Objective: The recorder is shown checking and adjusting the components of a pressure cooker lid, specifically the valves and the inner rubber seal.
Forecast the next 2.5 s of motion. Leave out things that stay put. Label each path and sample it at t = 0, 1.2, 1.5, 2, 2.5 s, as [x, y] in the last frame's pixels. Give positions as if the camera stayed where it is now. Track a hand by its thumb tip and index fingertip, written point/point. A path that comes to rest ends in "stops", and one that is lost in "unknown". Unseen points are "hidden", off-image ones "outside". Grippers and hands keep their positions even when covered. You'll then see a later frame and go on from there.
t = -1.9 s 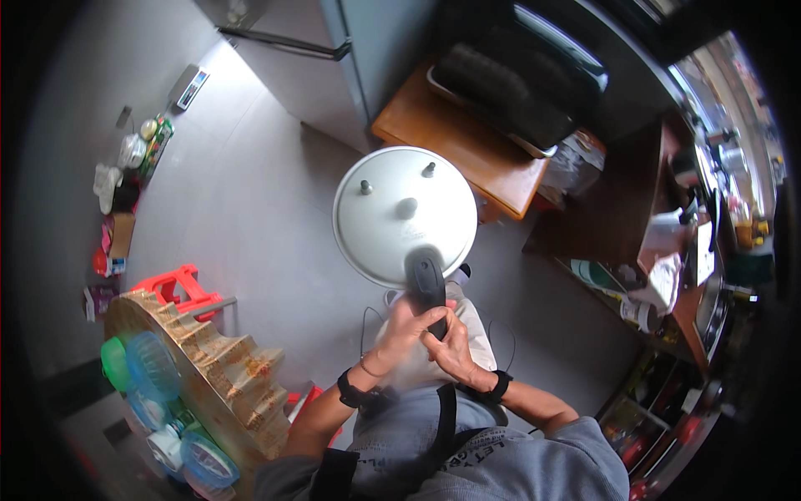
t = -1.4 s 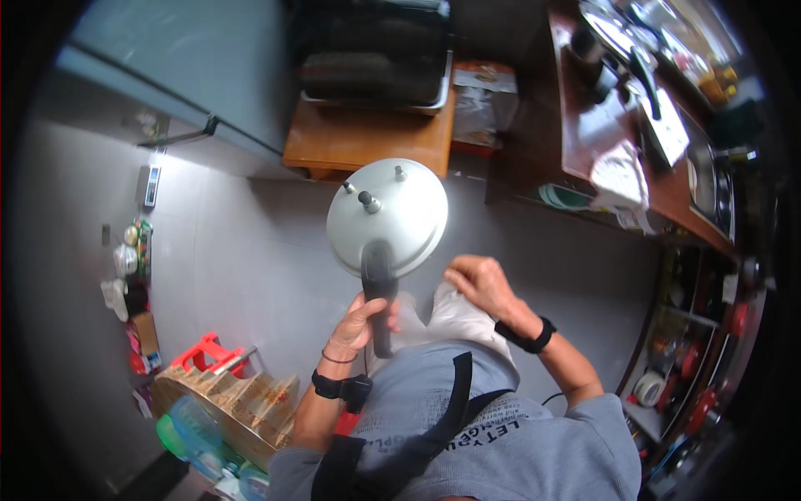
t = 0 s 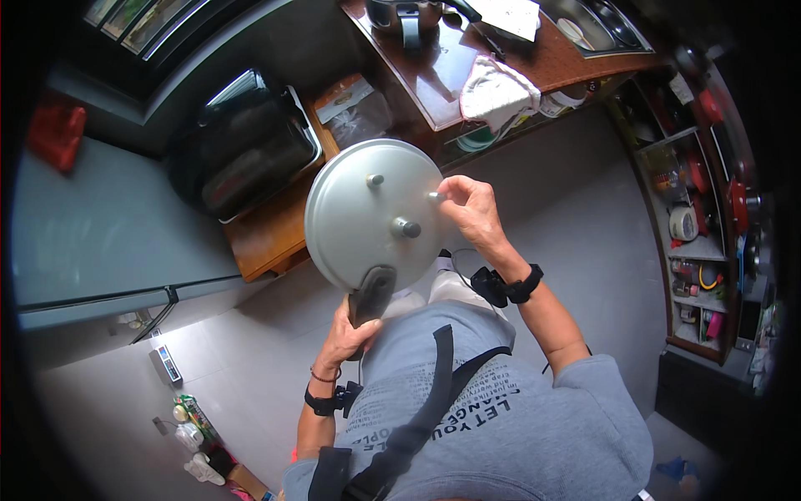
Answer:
silver pressure cooker lid with black handle: [377, 219] [474, 227] [545, 213] [614, 167] [600, 84]
left hand: [381, 321]/[372, 300] [435, 311]/[437, 286] [498, 274]/[498, 260] [584, 198]/[576, 200] [589, 114]/[583, 111]
right hand: [439, 201]/[437, 195] [528, 230]/[531, 223] [590, 221]/[589, 214] [636, 180]/[640, 175] [624, 98]/[629, 98]

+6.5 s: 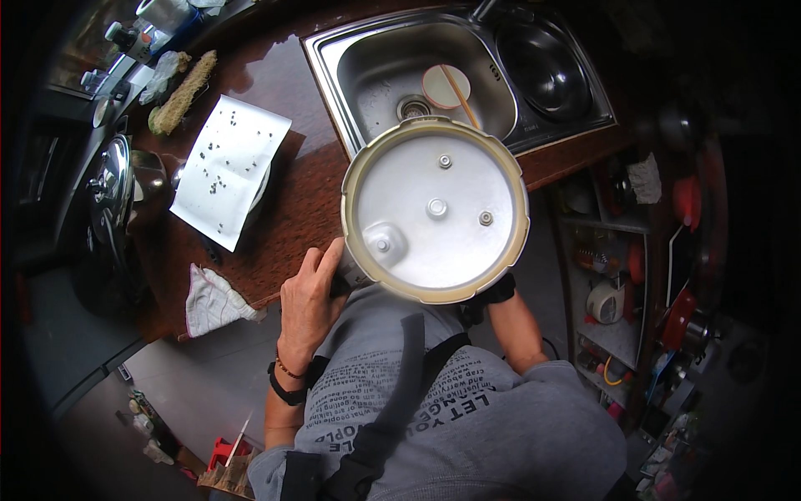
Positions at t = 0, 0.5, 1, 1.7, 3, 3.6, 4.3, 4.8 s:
silver pressure cooker lid with black handle: [434, 210] [429, 209] [410, 205] [359, 175] [379, 203] [385, 206] [379, 206] [385, 210]
left hand: [346, 289]/[340, 239] [338, 284]/[333, 236] [342, 281]/[335, 245] [355, 285]/[346, 277] [353, 310]/[352, 306] [360, 311]/[359, 308] [356, 313]/[357, 308] [360, 316]/[365, 298]

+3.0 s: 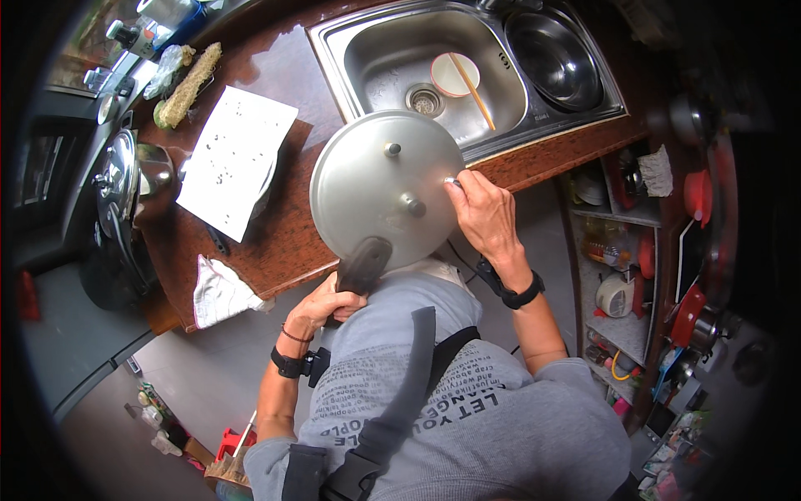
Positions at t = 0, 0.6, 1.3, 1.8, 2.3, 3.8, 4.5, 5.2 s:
left hand: [361, 300]/[360, 296] [368, 301]/[367, 298] [364, 303]/[365, 298] [368, 306]/[374, 289] [365, 307]/[365, 300] [352, 310]/[373, 289] stops
right hand: [450, 184]/[462, 189] [460, 172]/[465, 195] [455, 189]/[463, 183] [457, 190]/[469, 193] [454, 194]/[462, 193] [454, 193]/[461, 168] [448, 189]/[460, 153] [471, 211]/[478, 167]

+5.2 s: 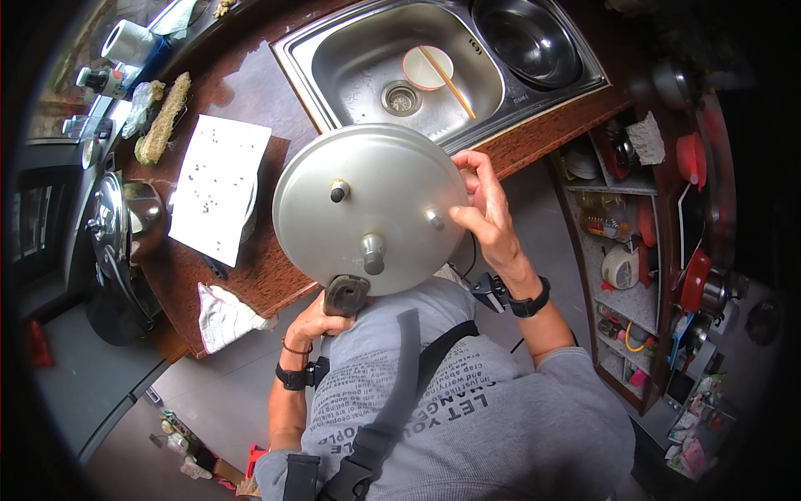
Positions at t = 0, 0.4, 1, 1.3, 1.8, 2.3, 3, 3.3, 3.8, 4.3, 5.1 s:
silver pressure cooker lid with black handle: [370, 212] [377, 218] [385, 226] [384, 225] [385, 224] [390, 222] [401, 232] stops
right hand: [451, 210]/[454, 163] [445, 215]/[443, 171] [459, 226]/[451, 181] [478, 227]/[453, 181] [463, 232]/[452, 181] [460, 225]/[457, 182] [487, 211]/[479, 152] [436, 248]/[442, 204] [427, 220]/[436, 202] [433, 213]/[428, 196] [428, 209]/[428, 191]

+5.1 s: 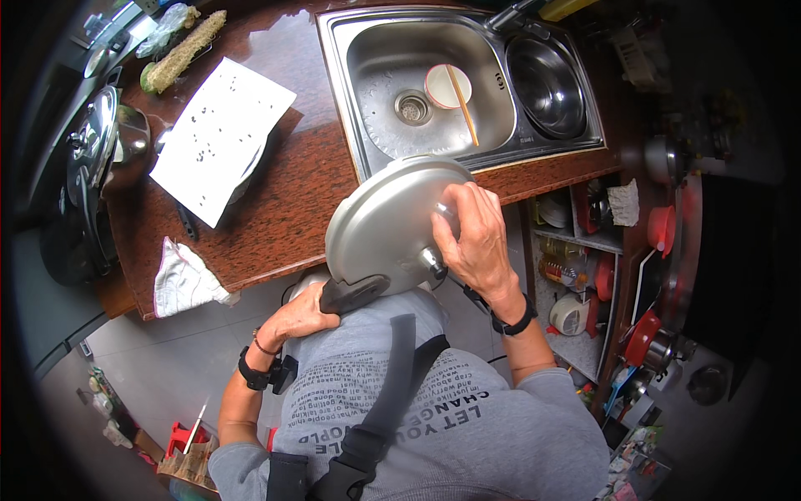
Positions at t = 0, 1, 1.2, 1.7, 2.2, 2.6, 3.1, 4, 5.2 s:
right hand: [440, 217]/[447, 200] [443, 222]/[453, 215] [437, 225]/[452, 210] [482, 221]/[483, 196] [460, 220]/[452, 169] [459, 219]/[445, 171] [469, 200]/[450, 170] [449, 160]/[453, 156] [454, 220]/[452, 168]

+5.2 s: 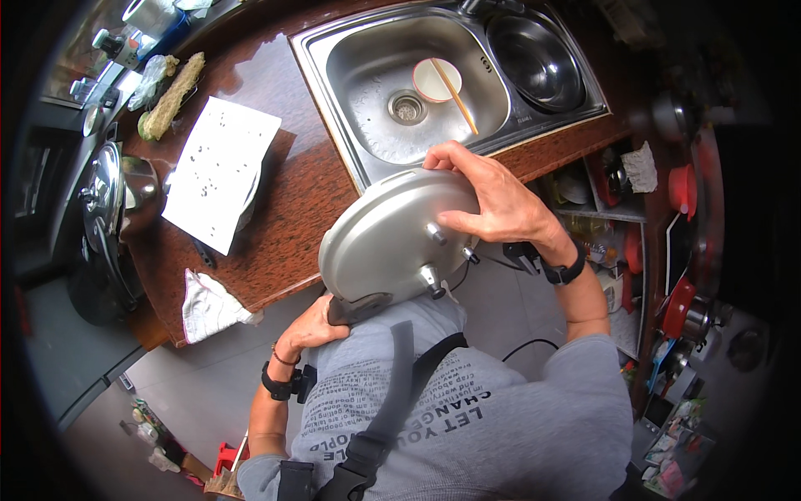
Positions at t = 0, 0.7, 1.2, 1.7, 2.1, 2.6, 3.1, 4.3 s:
silver pressure cooker lid with black handle: [399, 239] [392, 223] [382, 212] [381, 213] [383, 214] [378, 209] [380, 215] [301, 380]
left hand: [345, 334]/[360, 305] [349, 327]/[364, 300] [351, 322]/[358, 304] [350, 321]/[353, 311] [351, 322]/[354, 312] [362, 321]/[355, 320] [387, 330]/[397, 306] [367, 436]/[359, 417]
right hand: [444, 216]/[432, 164] [435, 212]/[437, 145] [394, 244]/[397, 188] [373, 252]/[377, 189] [400, 214]/[395, 204] [422, 206]/[436, 199] [478, 178]/[479, 173] [528, 273]/[527, 266]

